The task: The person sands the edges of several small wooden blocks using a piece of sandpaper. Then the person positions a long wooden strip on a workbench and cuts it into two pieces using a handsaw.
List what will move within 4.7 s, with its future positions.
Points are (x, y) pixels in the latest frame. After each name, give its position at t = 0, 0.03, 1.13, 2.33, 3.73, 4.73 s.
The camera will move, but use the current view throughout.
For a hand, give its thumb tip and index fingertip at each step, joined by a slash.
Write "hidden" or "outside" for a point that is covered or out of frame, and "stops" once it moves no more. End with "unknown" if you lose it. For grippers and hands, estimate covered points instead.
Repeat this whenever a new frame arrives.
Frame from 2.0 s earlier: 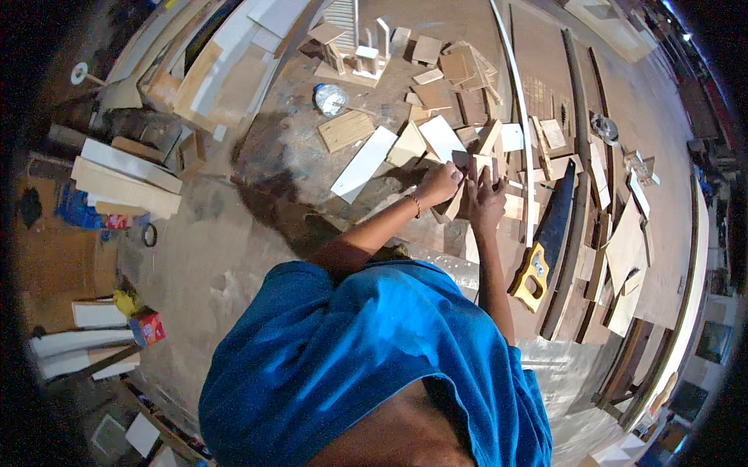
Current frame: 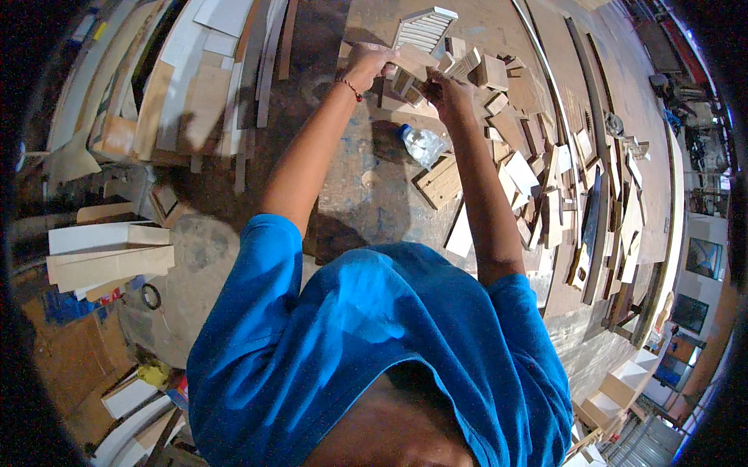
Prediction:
left hand: (398, 52)/(393, 57) (399, 52)/(394, 57) (397, 53)/(393, 56) (398, 53)/(392, 57) (384, 39)/(376, 43) (490, 187)/(487, 181)
right hand: (432, 69)/(431, 73) (432, 69)/(431, 73) (430, 71)/(429, 74) (428, 71)/(430, 78) (448, 74)/(453, 74) (532, 189)/(551, 183)

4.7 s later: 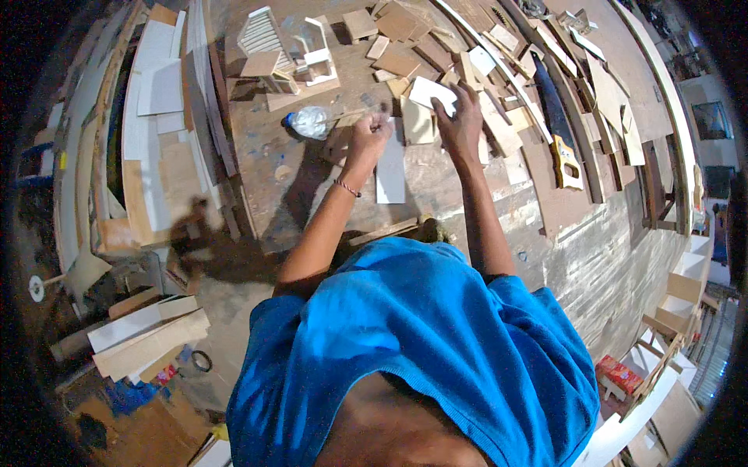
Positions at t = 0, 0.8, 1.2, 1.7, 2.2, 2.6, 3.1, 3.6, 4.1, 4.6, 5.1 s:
sanding block wrapped in maroon sandpaper: (483, 138) (529, 116) (525, 123) (554, 104) (552, 118) (593, 149) (587, 196) (574, 293) (551, 396) (527, 429) (516, 443)
long flat wooden strip: (470, 93) (471, 106) (460, 103) (498, 85) (505, 117) (546, 121) (546, 185) (555, 281) (551, 385) (540, 417) (534, 442)
left hand: (387, 124)/(386, 120) (464, 122)/(451, 118) (461, 115)/(457, 113) (489, 86)/(489, 89) (492, 111)/(493, 107) (532, 127)/(529, 126) (530, 180)/(532, 183) (544, 265)/(540, 270) (544, 373)/(542, 371) (533, 405)/(530, 402) (534, 428)/(522, 430)
right hand: (431, 101)/(451, 84) (531, 107)/(514, 106) (527, 114)/(513, 112) (548, 90)/(522, 83) (528, 141)/(527, 117) (564, 161)/(573, 139) (552, 204)/(573, 190) (546, 293)/(566, 285) (530, 399)/(549, 395) (510, 430)/(528, 429) (503, 444)/(519, 444)

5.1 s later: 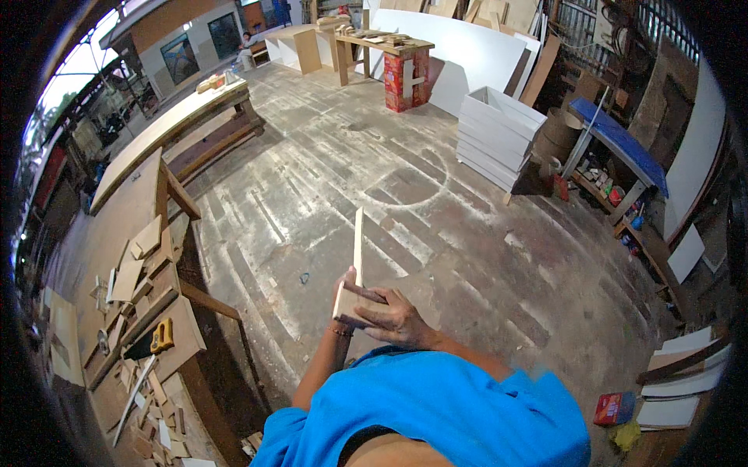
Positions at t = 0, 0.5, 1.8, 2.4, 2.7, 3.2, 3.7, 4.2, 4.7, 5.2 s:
sanding block wrapped in maroon sandpaper: (359, 306) (357, 313) (405, 299) (386, 309) (359, 289) (326, 296) (322, 304) (309, 304) (349, 300) (365, 292)
long flat wooden strip: (358, 266) (358, 266) (407, 269) (403, 268) (366, 273) (343, 281) (343, 287) (342, 272) (364, 259) (357, 253)
left hand: (353, 269)/(369, 278) (346, 269)/(361, 282) (397, 272)/(405, 283) (391, 273)/(400, 286) (355, 275)/(366, 288) (330, 286)/(342, 291) (335, 289)/(342, 301) (336, 278)/(344, 286) (356, 265)/(362, 271) (354, 254)/(362, 263)
right hand: (369, 323)/(361, 298) (368, 334)/(358, 309) (400, 330)/(400, 299) (386, 330)/(389, 304) (349, 315)/(360, 287) (315, 317)/(323, 293) (311, 325)/(316, 303) (308, 326)/(313, 301) (350, 319)/(357, 293) (371, 312)/(369, 284)

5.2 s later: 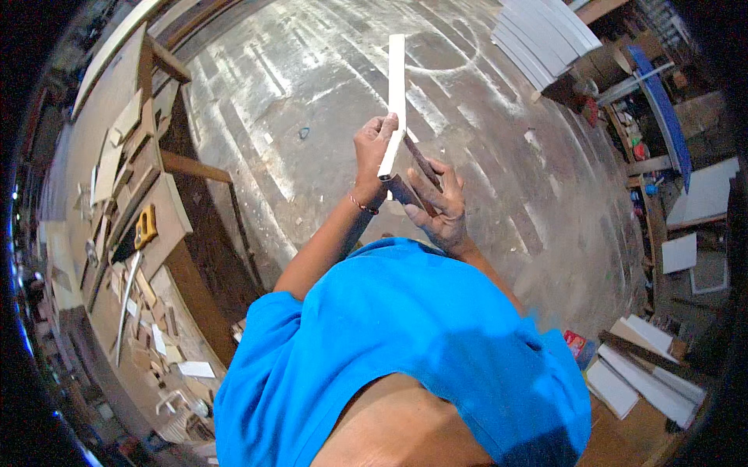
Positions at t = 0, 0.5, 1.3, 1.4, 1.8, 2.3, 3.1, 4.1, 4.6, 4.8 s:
sanding block wrapped in maroon sandpaper: (406, 169) (373, 172) (221, 228) (208, 235) (177, 249) (174, 227) (168, 196) (182, 229) (144, 183) (163, 229)
long flat wooden strip: (396, 114) (353, 128) (219, 194) (211, 196) (178, 217) (169, 215) (155, 223) (179, 244) (173, 251) (165, 251)
left hand: (393, 115)/(400, 128) (349, 135)/(363, 146) (212, 200)/(228, 191) (213, 206)/(222, 198) (177, 216)/(187, 216) (166, 220)/(180, 222) (160, 242)/(172, 243) (146, 209)/(162, 216) (142, 219)/(156, 220) (135, 224)/(148, 222)
right hand: (408, 196)/(414, 161) (379, 203)/(375, 167) (238, 249)/(226, 225) (223, 252)/(213, 230) (193, 271)/(183, 249) (181, 243)/(175, 222) (168, 183)/(161, 185) (184, 213)/(175, 218) (140, 192)/(140, 168) (159, 231)/(155, 210)

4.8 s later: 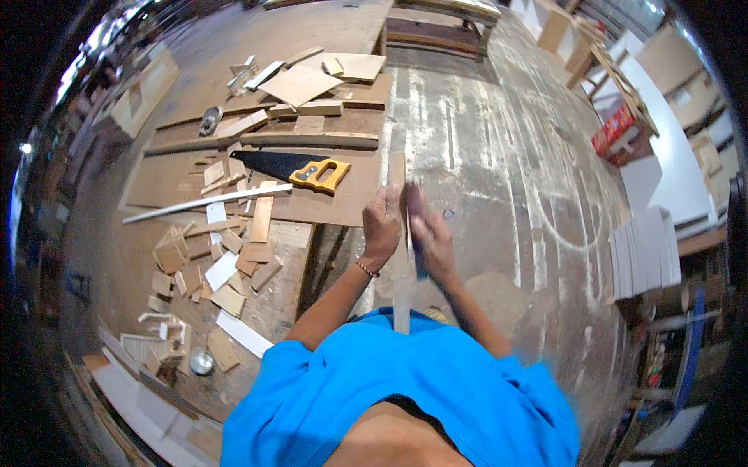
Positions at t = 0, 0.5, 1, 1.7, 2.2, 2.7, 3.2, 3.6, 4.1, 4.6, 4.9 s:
sanding block wrapped in maroon sandpaper: (416, 224) (429, 211) (433, 208) (417, 194) (440, 192) (447, 171) (435, 142) (426, 152) (429, 156) (437, 158) (427, 175)
long flat wooden strip: (400, 243) (423, 233) (436, 234) (424, 243) (431, 234) (421, 225) (433, 222) (428, 226) (450, 221) (434, 234) (427, 240)
left hand: (397, 189)/(398, 199) (406, 183)/(406, 194) (406, 198)/(403, 204) (396, 204)/(398, 211) (414, 193)/(405, 200) (389, 186)/(396, 196) (411, 174)/(409, 191) (406, 182)/(407, 197) (434, 177)/(432, 192) (411, 190)/(410, 198) (400, 198)/(401, 205)
right hand: (415, 223)/(418, 198) (427, 205)/(420, 193) (434, 208)/(420, 191) (422, 200)/(408, 158) (432, 195)/(416, 172) (434, 177)/(429, 149) (430, 151)/(431, 122) (426, 161)/(426, 133) (423, 155)/(425, 131) (435, 166)/(437, 142) (428, 182)/(430, 156)

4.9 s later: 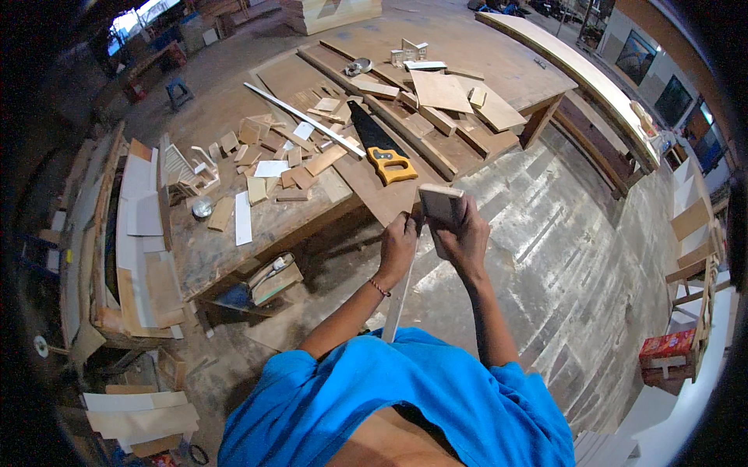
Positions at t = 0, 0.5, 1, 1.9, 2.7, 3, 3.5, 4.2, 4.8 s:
sanding block wrapped in maroon sandpaper: (442, 216) (441, 216) (444, 212) (430, 234) (441, 215) (442, 213) (460, 219) (445, 216) (438, 217)
right hand: (439, 222)/(456, 204) (434, 221)/(452, 205) (437, 219)/(455, 203) (426, 234)/(443, 217) (431, 217)/(451, 201) (434, 216)/(454, 201) (445, 211)/(464, 194) (437, 219)/(455, 200) (429, 223)/(446, 210)

